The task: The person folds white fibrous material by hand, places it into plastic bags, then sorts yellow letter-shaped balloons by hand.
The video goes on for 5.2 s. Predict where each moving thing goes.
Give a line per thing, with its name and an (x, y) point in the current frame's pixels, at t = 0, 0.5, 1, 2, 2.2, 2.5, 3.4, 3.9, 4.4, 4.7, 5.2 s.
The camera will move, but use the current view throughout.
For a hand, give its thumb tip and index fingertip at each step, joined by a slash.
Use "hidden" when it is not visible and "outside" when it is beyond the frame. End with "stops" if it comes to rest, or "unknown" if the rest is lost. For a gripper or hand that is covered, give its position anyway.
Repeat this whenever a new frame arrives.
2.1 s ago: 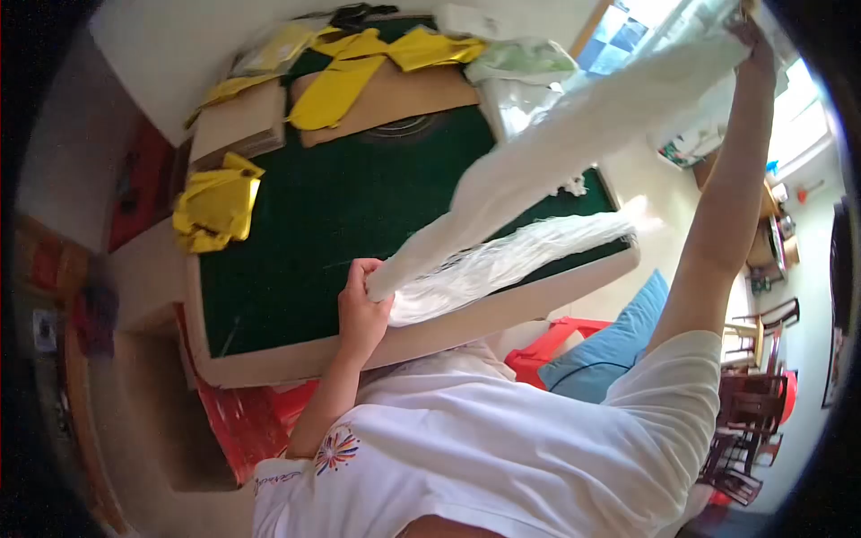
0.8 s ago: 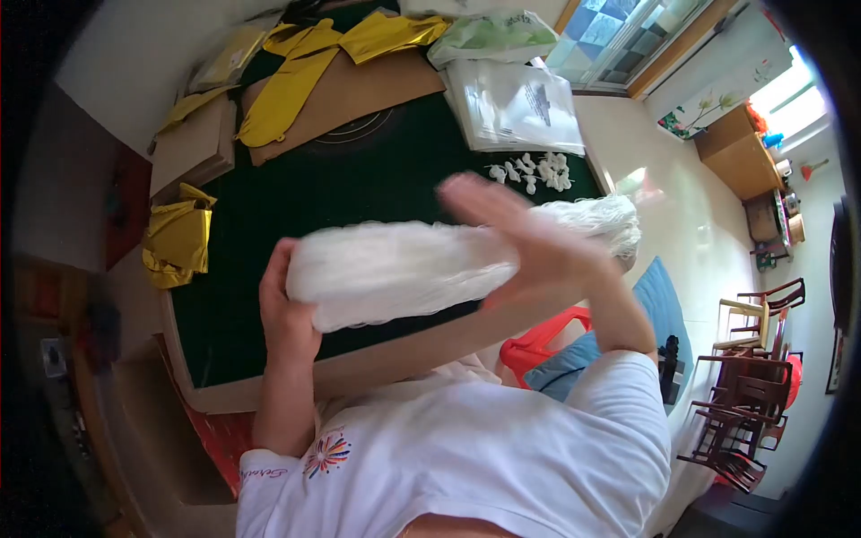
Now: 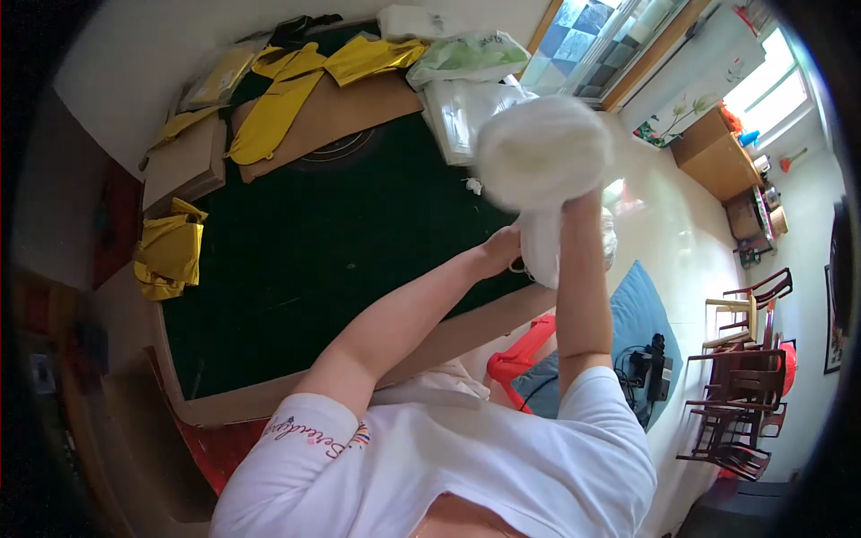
white fiber bundle: (545, 182) (568, 221) (567, 221) (557, 219) (553, 211) stops
left hand: (533, 209)/(548, 208) (553, 253)/(544, 218) (547, 262)/(565, 236) (335, 279)/(335, 264) (336, 280)/(337, 268) (337, 279)/(339, 268) (335, 277)/(338, 268) (334, 278)/(336, 268) (332, 277)/(332, 268) (204, 266)/(202, 261) (165, 278)/(153, 269)
right hand: (572, 143)/(562, 125) (590, 162)/(583, 162) (581, 155)/(591, 142) (553, 207)/(571, 194) (542, 250)/(572, 217) (578, 268)/(588, 219) (631, 252)/(635, 254) (608, 220)/(609, 213) (417, 121)/(414, 99) (229, 227)/(212, 215) (168, 211)/(157, 195)

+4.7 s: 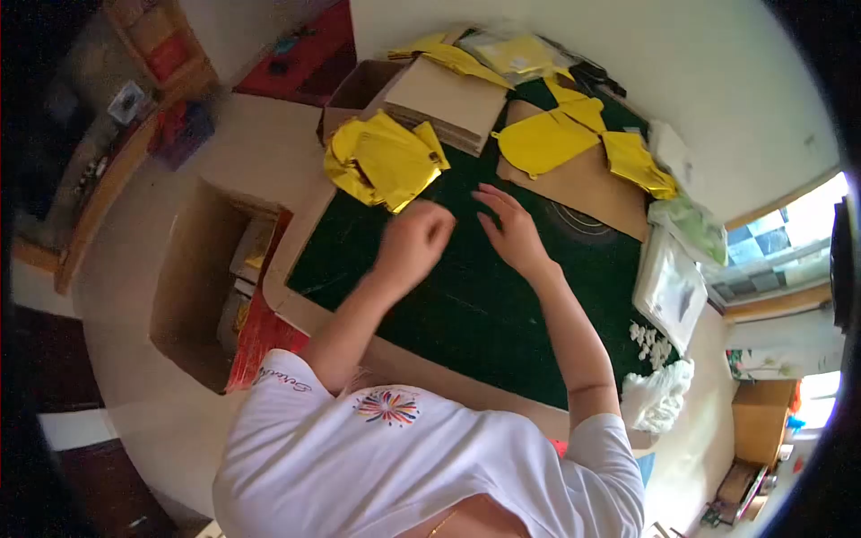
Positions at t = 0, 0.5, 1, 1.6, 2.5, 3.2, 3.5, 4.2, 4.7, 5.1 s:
gold letter A balloon: (455, 58) (455, 58) (454, 46) (563, 243) (522, 285) (549, 306) (549, 306) (549, 306) (549, 306) (542, 308)
large brown cardboard sheet: (585, 186) (585, 186) (585, 186) (585, 186) (585, 186) (585, 186) (583, 184) (586, 201) (604, 217) (643, 219)
left hand: (445, 226)/(445, 220) (373, 181)/(365, 161) (373, 176)/(362, 150) (475, 210)/(455, 167) (476, 241)/(474, 201) (488, 201)/(493, 180) (503, 191)/(513, 169) (498, 170)/(486, 161) (495, 181)/(483, 176) (508, 235)/(503, 217)
right hand: (485, 215)/(481, 191) (428, 135)/(429, 113) (473, 43)/(477, 40) (649, 257)/(639, 243) (588, 299)/(595, 274) (603, 229)/(612, 211) (604, 229)/(610, 215) (600, 243)/(606, 228) (592, 257)/(602, 244) (572, 268)/(576, 267)

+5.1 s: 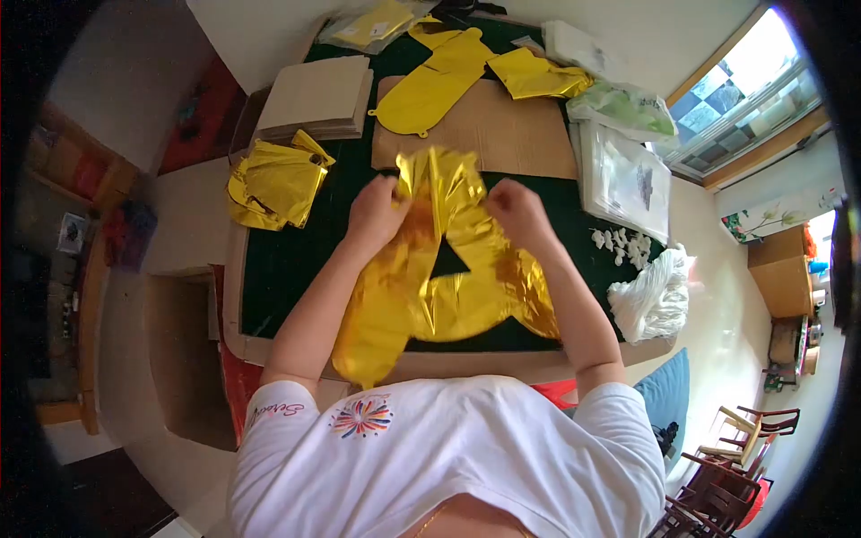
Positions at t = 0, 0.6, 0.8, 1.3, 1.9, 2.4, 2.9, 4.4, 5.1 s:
gold letter A balloon: (444, 262) (466, 209) (464, 210) (473, 216) stops
left hand: (408, 199)/(396, 184) (384, 214)/(377, 182) (383, 216)/(380, 189) (419, 195)/(425, 171) (454, 154)/(457, 142) (549, 175)/(545, 169) (445, 139)/(444, 131) (274, 104)/(261, 115) (281, 107)/(269, 119)
right hand: (491, 202)/(497, 199) (503, 165)/(506, 140) (481, 174)/(483, 148) (528, 200)/(520, 174) (588, 166)/(586, 148) (587, 185)/(587, 176) (552, 183)/(548, 173) (439, 119)/(432, 109) (340, 74)/(362, 83)

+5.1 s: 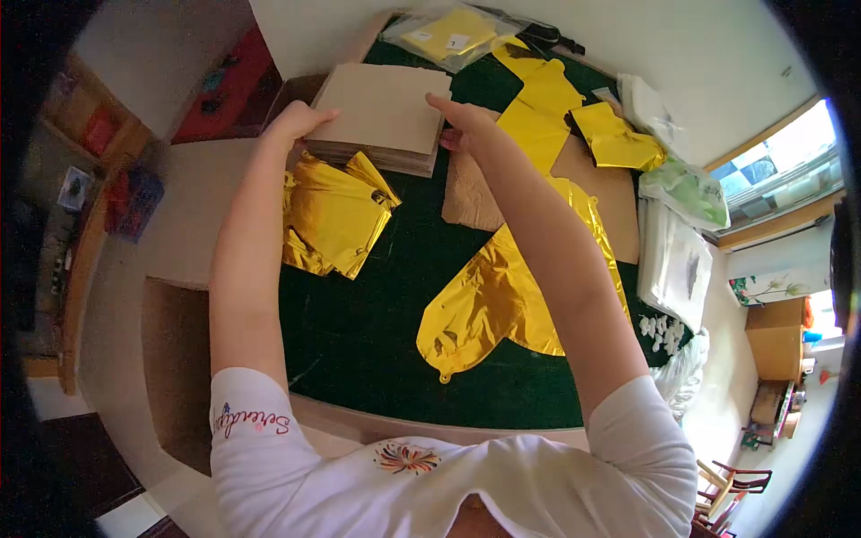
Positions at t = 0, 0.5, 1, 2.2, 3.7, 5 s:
stack of cardboard sheets: (377, 114) (382, 98) (414, 107) stops
long gold letter balloon: (538, 114) (538, 114) (538, 114) (538, 114) (514, 90) (529, 105)
left hand: (337, 114)/(318, 124) (344, 108)/(321, 115) (375, 107)/(350, 109) (504, 301)/(507, 267) (503, 303)/(513, 270) (498, 293)/(503, 261)
right hand: (424, 93)/(440, 108) (419, 74)/(431, 88) (454, 89)/(457, 103) (613, 273)/(614, 253) (496, 84)/(501, 72) (629, 145)/(631, 142)

